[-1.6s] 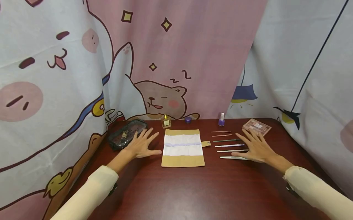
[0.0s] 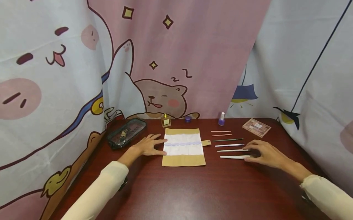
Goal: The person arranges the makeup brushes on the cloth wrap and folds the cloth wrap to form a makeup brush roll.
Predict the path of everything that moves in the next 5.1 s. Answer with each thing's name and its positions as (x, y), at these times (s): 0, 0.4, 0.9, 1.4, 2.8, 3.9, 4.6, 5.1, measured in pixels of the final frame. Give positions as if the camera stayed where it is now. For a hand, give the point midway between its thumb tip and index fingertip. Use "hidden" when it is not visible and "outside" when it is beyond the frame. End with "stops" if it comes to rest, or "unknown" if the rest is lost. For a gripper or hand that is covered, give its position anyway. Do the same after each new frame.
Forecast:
large white powder brush: (238, 157) (239, 157) (238, 157) (236, 152) (207, 134) (181, 131) (172, 128) (170, 133)
right hand: (248, 156) (249, 158) (249, 158) (245, 150) (210, 123) (183, 121) (174, 119) (174, 123)

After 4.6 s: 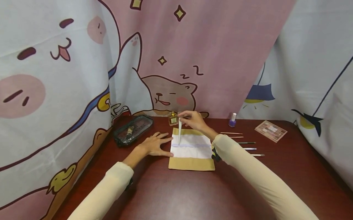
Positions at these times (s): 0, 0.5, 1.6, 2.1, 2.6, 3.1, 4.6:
large white powder brush: (180, 128) (177, 133) (176, 146) stops
right hand: (183, 118) (182, 123) (180, 139) (180, 142) (187, 139) (204, 137) (260, 150)

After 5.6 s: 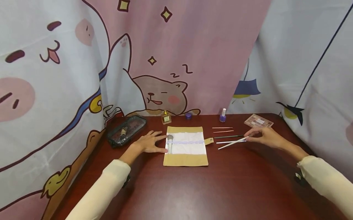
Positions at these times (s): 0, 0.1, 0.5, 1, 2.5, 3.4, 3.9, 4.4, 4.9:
slim white brush with brown bristles: (234, 142) (233, 141) (234, 136) (227, 132) (185, 125) (178, 131) (177, 140) (177, 144) (177, 144)
right hand: (250, 138) (249, 135) (244, 124) (236, 118) (188, 112) (181, 120) (181, 129) (180, 137) (182, 138)

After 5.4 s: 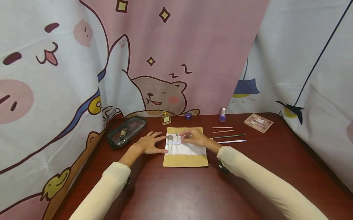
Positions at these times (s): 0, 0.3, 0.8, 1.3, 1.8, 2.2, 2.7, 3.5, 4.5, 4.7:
slim pale lavender brush: (232, 141) (232, 141) (232, 141) (232, 141) (232, 141) (232, 141) (232, 141) (230, 143) (225, 136) (223, 137)
right hand: (184, 139) (182, 134) (182, 136) (189, 136) (207, 133) (222, 131) (236, 136) (246, 142) (239, 129) (236, 125)

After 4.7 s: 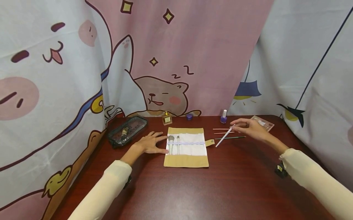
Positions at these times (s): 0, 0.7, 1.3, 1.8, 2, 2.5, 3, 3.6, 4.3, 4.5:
slim pale lavender brush: (224, 136) (211, 131) (195, 129) (188, 127) (186, 128) (184, 132) (185, 138) (186, 142) (186, 146) (186, 147)
right hand: (237, 126) (215, 117) (200, 116) (192, 115) (190, 115) (188, 120) (189, 126) (189, 131) (189, 137) (188, 140)

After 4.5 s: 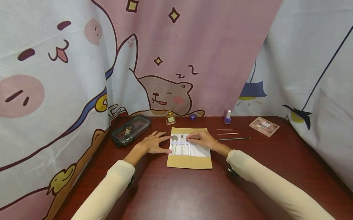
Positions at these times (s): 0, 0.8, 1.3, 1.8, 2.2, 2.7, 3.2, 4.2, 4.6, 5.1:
thin dark green brush: (234, 139) (234, 139) (234, 139) (234, 139) (234, 139) (234, 139) (234, 139) (230, 132) (223, 128) (209, 126)
right hand: (192, 140) (193, 144) (203, 135) (220, 131) (232, 131) (242, 135) (246, 138) (241, 127) (231, 117) (216, 113)

